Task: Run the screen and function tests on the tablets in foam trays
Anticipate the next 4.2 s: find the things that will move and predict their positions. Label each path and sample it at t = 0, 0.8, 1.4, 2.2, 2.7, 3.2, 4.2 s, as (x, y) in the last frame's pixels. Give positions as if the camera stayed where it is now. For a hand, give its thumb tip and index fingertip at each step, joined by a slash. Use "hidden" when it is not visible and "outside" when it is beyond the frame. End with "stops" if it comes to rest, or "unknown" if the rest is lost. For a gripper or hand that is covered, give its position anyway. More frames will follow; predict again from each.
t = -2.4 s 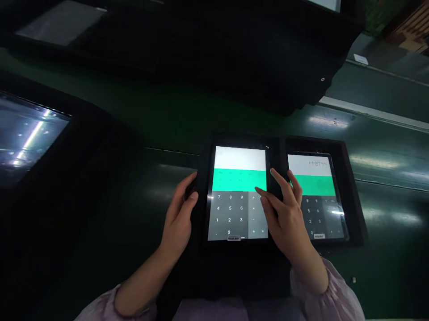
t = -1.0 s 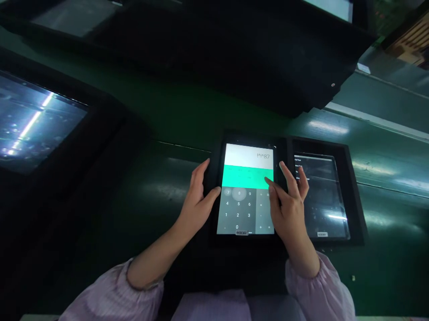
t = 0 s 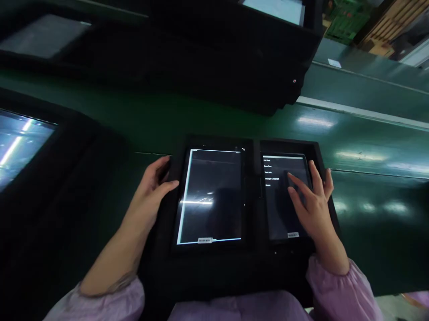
left hand: (179, 178)/(168, 158) (187, 158)/(175, 143) (179, 175)/(172, 157) (184, 177)/(173, 158) (188, 156)/(181, 138) (190, 154)/(180, 136) (187, 160)/(180, 141)
right hand: (290, 188)/(287, 176) (307, 184)/(294, 177) (295, 187)/(282, 184) (300, 192)/(281, 189) (319, 172)/(299, 163) (292, 175)/(284, 166) (302, 175)/(290, 169)

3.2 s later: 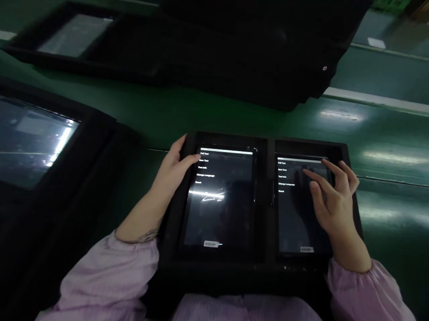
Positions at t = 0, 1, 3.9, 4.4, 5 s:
black foam tray with two tablets: (267, 202) (267, 207) hidden hidden (422, 224)
black foam tray with two tablets: (30, 183) (30, 183) hidden (114, 208) (247, 218)
left hand: (199, 153)/(191, 132) (196, 159)/(190, 138) outside (112, 233)/(136, 220) (219, 199)/(222, 170)
right hand: (310, 182)/(302, 171) (324, 184)/(309, 175) unknown

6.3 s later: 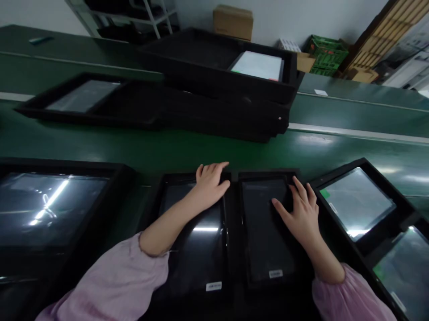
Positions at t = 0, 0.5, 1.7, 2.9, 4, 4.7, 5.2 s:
black foam tray with two tablets: (235, 234) (234, 235) (243, 224) (252, 223) stops
left hand: (225, 179)/(227, 164) (147, 226)/(139, 207) (159, 222)/(153, 202) (201, 245)/(157, 216) (178, 260)/(148, 222) (186, 268)/(149, 225) (187, 267)/(150, 225)
right hand: (272, 196)/(283, 185) (303, 243)/(302, 234) (306, 218)/(304, 203) (339, 251)/(320, 242) (289, 271)/(276, 266) (288, 269)/(277, 265) (285, 270)/(274, 265)

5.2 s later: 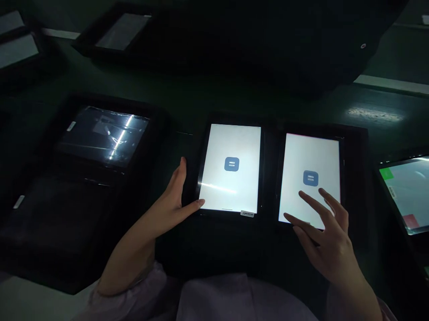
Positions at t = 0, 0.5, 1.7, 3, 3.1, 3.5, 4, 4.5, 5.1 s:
right hand: (295, 223)/(285, 217) (349, 181)/(332, 175) (307, 192)/(294, 185) (330, 176)/(317, 169) (308, 175)/(295, 167) (247, 168)/(241, 160) (250, 168)/(242, 160) (230, 181)/(220, 174) (250, 167)/(241, 159)

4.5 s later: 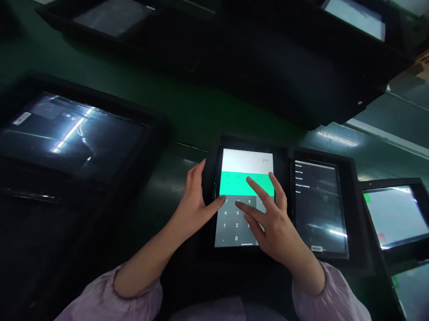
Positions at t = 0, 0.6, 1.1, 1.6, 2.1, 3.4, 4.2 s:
black foam tray with two tablets: (284, 203) (285, 203) (276, 207) (272, 210) (273, 207) stops
left hand: (226, 192)/(206, 159) (211, 191)/(207, 159) (199, 193)/(198, 159) (204, 170)/(197, 150) (207, 159)/(200, 140) (204, 168)/(200, 141) (213, 170)/(202, 142)
right hand: (250, 213)/(236, 203) (269, 197)/(258, 186) (303, 199)/(289, 187) (310, 199)/(299, 188) (338, 200)/(319, 189) (308, 203)/(295, 201) (308, 198)/(301, 183)

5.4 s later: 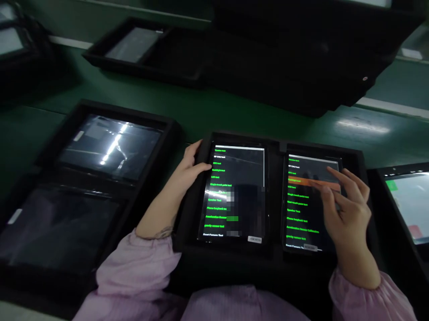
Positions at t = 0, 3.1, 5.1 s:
black foam tray with two tablets: (87, 185) (264, 200) (268, 201)
right hand: (320, 187)/(306, 184) (384, 219)/(371, 202) (376, 221)/(371, 210)

